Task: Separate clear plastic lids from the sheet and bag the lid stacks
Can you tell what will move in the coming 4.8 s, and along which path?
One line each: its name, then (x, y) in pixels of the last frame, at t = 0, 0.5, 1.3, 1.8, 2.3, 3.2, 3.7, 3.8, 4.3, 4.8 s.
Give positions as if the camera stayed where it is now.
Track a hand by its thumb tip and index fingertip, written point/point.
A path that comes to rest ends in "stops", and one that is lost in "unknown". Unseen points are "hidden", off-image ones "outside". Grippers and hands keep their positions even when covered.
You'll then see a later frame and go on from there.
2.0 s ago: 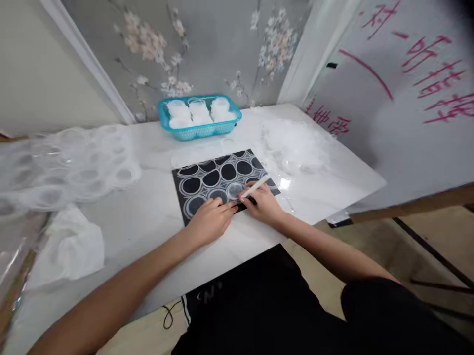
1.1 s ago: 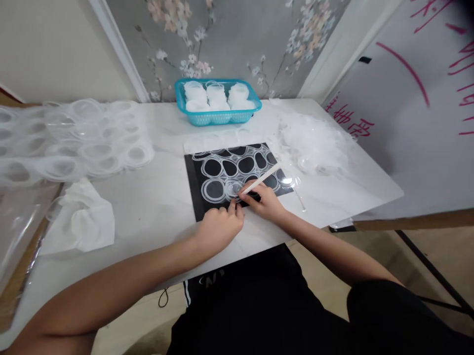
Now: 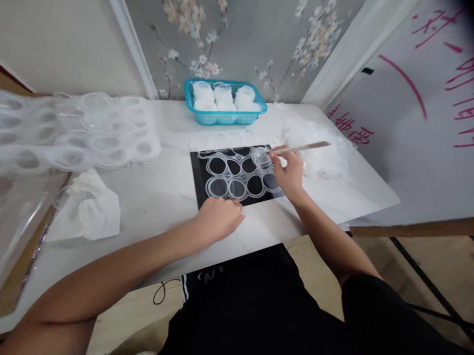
white stick-shaped picking tool: (300, 148) (333, 147) (256, 175) (239, 206) (233, 172) (236, 193) (312, 95) (323, 107) (226, 150) (226, 156)
left hand: (241, 214)/(235, 211) (200, 197)/(201, 201) (219, 218)/(228, 213) (225, 220)/(229, 213) (213, 220)/(220, 217) (212, 222)/(216, 220) (212, 218)/(216, 217) (213, 213)/(216, 213) (208, 201)/(211, 189) (208, 203)/(210, 190)
right hand: (274, 154)/(270, 157) (310, 167)/(311, 167) (239, 194)/(236, 195) (240, 191)/(232, 194) (219, 191)/(215, 193) (222, 203)/(217, 204) (287, 117)/(286, 116) (298, 130)/(298, 127) (213, 172)/(212, 173) (211, 177)/(208, 176)

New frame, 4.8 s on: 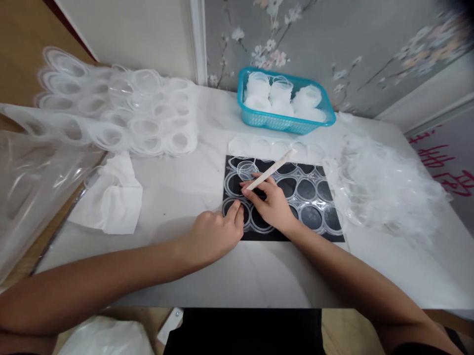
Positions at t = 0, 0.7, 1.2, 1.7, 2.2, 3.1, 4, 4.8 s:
white stick-shaped picking tool: (270, 172) (303, 179) (297, 181) (396, 143) (311, 181) (327, 189) (334, 185) (379, 191)
left hand: (233, 222)/(239, 206) (250, 222)/(254, 209) (254, 229)/(256, 210) (253, 229)/(256, 211) (286, 231)/(281, 206) (298, 225)/(291, 206) (301, 224)/(296, 206) (313, 220)/(301, 210)
right hand: (245, 192)/(241, 189) (273, 192)/(268, 192) (267, 196)/(263, 195) (335, 151)/(324, 148) (289, 192)/(284, 191) (315, 191)/(311, 192) (309, 192)/(304, 192) (349, 189)/(342, 189)

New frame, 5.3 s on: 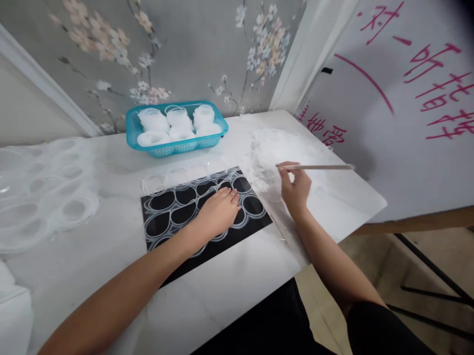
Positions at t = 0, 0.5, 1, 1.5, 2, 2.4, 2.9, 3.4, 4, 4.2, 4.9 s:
white stick-shaped picking tool: (317, 168) (286, 166) (273, 170) (265, 172) (247, 196) (308, 161) (282, 202) (269, 213) (318, 196) (321, 205) (280, 206)
bunch of clear plastic rings: hidden (268, 180) hidden hidden hidden hidden hidden hidden hidden (301, 220) (288, 227)
left hand: (240, 207)/(238, 195) (241, 209)/(241, 197) (242, 209)/(241, 197) (242, 210)/(242, 196) (241, 209)/(241, 197) (241, 208)/(242, 197) (243, 225)/(255, 220) (243, 225)/(254, 219) (243, 221)/(252, 218) (257, 206)/(257, 206) (259, 166)/(254, 170)
right hand: (281, 169)/(277, 169) (272, 171)/(273, 171) (249, 186)/(249, 187) (245, 191)/(244, 192) (247, 194)/(239, 192) (277, 173)/(274, 174) (260, 214)/(257, 214) (264, 205)/(256, 202) (292, 200)/(291, 198) (304, 213)/(302, 208) (264, 214)/(256, 213)

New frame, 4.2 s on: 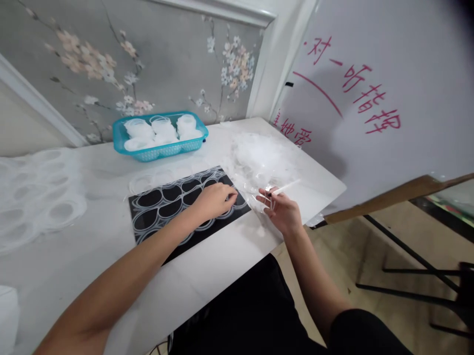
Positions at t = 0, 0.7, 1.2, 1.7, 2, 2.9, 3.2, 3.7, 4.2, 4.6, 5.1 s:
white stick-shaped picking tool: (284, 187) (256, 194) (266, 193) (256, 197) (235, 203) (246, 180) (250, 192) (302, 172) (321, 167) (230, 210) (233, 210)
bunch of clear plastic rings: (271, 202) (260, 208) (252, 212) (242, 212) hidden hidden hidden hidden hidden hidden hidden
left hand: (235, 195)/(237, 197) (237, 162)/(234, 167) (224, 173)/(220, 179) (225, 214)/(226, 217) (218, 235)/(220, 229) (223, 243)/(222, 232) (224, 260)/(220, 238) (216, 271)/(210, 247) (217, 274)/(210, 245) (218, 273)/(213, 247) (217, 271)/(213, 250)
right hand: (272, 195)/(272, 193) (241, 202)/(237, 203) (254, 195)/(248, 199) (246, 197)/(239, 200) (225, 209)/(224, 210) (238, 185)/(234, 187) (224, 195)/(222, 198) (271, 167)/(273, 169) (290, 164)/(293, 165) (217, 222)/(216, 224) (217, 230)/(216, 231)

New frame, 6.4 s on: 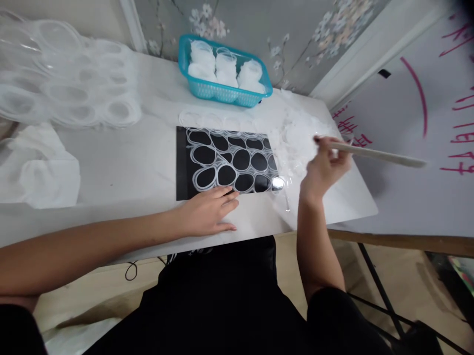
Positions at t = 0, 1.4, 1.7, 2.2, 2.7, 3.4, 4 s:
white stick-shaped picking tool: (372, 154) (311, 143) (236, 166) (230, 168) (215, 203) (366, 120) (369, 130)
translucent die-cut ring sheet: (232, 158) (232, 158) (232, 158) (232, 158) (232, 158) (246, 152) (320, 100)
left hand: (235, 230)/(239, 203) (232, 222)/(223, 211) (210, 230)/(206, 214) (209, 225)/(203, 204) (209, 218)/(203, 202) (227, 163)/(216, 144) (329, 98)/(322, 95)
right hand: (267, 154)/(261, 146) (273, 140)/(268, 140) (208, 184)/(205, 186) (205, 188)/(203, 190) (204, 193)/(199, 190) (329, 110)/(321, 114) (350, 120)/(341, 123)

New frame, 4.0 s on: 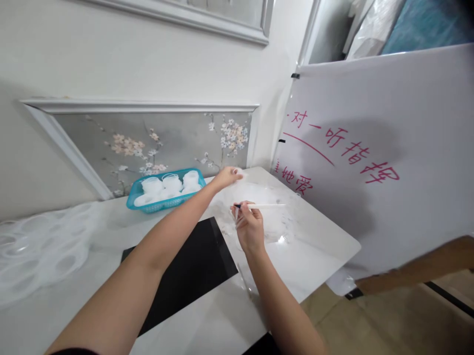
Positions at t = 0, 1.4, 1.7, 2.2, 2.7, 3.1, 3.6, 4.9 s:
white stick-shaped picking tool: (261, 205) hidden (146, 242) stops
bunch of clear plastic rings: (239, 217) (114, 233) (138, 218) (133, 217) (107, 242) (123, 233) (104, 239) (90, 250)
left hand: (243, 180)/(240, 178) (104, 242)/(109, 226) (136, 230)/(148, 219) (130, 236)/(132, 242) (104, 249)/(127, 219) (86, 267)/(125, 248) (99, 228)/(108, 220) (90, 243)/(74, 237)
right hand: (243, 204)/(243, 204) (114, 221)/(120, 187) (146, 226)/(143, 176) (130, 219)/(142, 169) (105, 269)/(118, 183) (123, 212)/(189, 169) (67, 277)/(148, 176) unknown

